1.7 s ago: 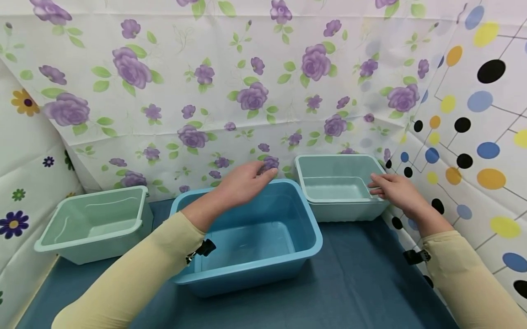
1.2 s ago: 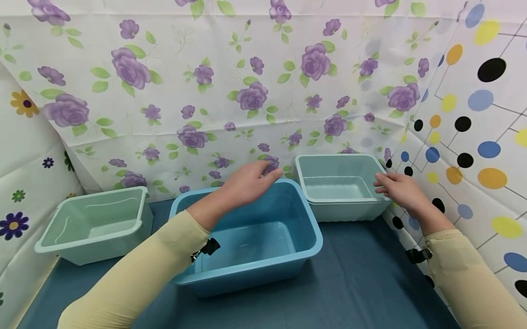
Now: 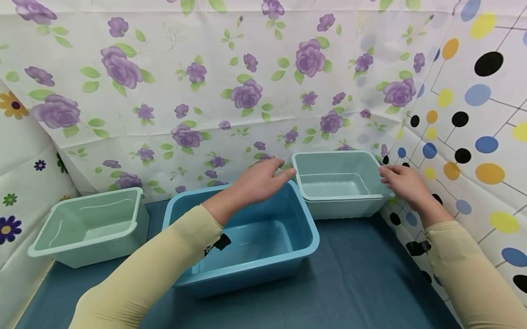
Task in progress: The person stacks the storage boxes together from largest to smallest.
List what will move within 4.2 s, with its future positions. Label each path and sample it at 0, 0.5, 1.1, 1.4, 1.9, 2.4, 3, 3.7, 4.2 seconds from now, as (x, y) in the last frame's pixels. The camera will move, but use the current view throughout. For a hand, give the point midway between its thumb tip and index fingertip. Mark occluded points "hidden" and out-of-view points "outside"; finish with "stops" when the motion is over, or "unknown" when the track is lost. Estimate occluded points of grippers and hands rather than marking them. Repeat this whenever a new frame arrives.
left hand: (286, 165) (292, 168) (293, 166) (296, 169) (299, 171) (298, 181) stops

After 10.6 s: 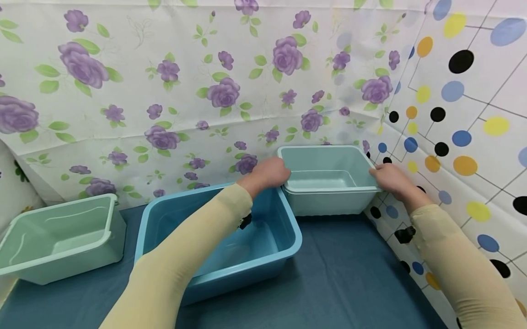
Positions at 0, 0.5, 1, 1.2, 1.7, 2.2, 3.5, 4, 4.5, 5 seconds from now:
light blue plastic storage box: (328, 178) (329, 176) (330, 173) (330, 172) (330, 168) (330, 162) (329, 151) (327, 147) (325, 142) (322, 137)
left hand: (281, 173) (281, 173) (280, 170) (280, 168) (279, 160) (279, 155) (278, 140) (274, 139) (272, 134) (265, 132)
right hand: (365, 174) (367, 171) (368, 168) (368, 168) (370, 166) (372, 161) (374, 146) (373, 143) (372, 137) (371, 131)

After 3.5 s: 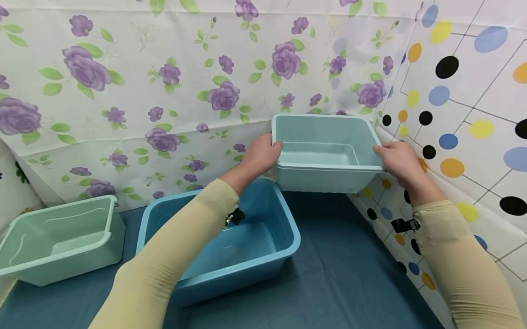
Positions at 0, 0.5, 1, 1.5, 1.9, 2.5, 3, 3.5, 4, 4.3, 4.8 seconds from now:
light blue plastic storage box: (326, 153) (324, 149) (322, 144) (319, 139) (316, 137) (305, 137) (300, 138) (293, 139) (282, 139) (279, 140) (272, 140)
left hand: (277, 142) (272, 141) (271, 136) (264, 134) (260, 131) (251, 129) (245, 130) (238, 127) (226, 131) (222, 130) (214, 131)
right hand: (369, 148) (368, 145) (367, 139) (366, 134) (363, 131) (351, 133) (345, 133) (339, 132) (329, 130) (325, 130) (319, 130)

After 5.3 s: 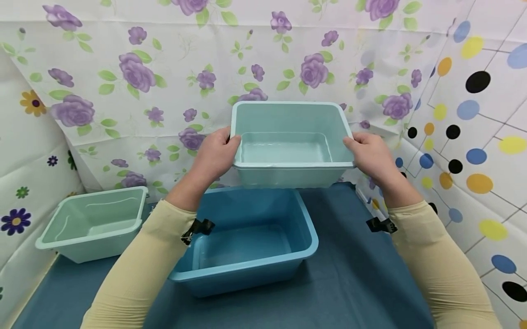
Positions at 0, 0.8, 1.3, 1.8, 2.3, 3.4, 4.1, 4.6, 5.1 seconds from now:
light blue plastic storage box: (291, 145) (285, 147) (280, 149) (275, 151) (272, 152) (262, 155) (255, 155) (249, 158) (245, 158)
left hand: (238, 134) (232, 139) (227, 139) (222, 141) (216, 141) (207, 146) (199, 147) (193, 149) (188, 150)
right hand: (337, 137) (330, 139) (327, 140) (321, 141) (317, 142) (309, 144) (302, 144) (297, 146) (293, 146)

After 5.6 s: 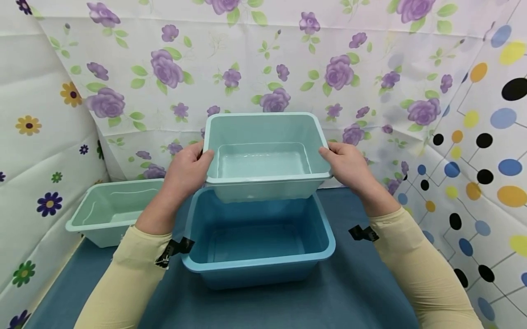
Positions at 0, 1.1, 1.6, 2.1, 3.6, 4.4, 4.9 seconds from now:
light blue plastic storage box: (266, 157) (266, 159) (266, 161) (266, 163) (267, 170) (267, 175) (266, 178)
left hand: (211, 146) (212, 145) (211, 148) (210, 149) (209, 156) (209, 160) (208, 164)
right hand: (314, 147) (314, 149) (314, 150) (315, 153) (318, 159) (319, 164) (319, 166)

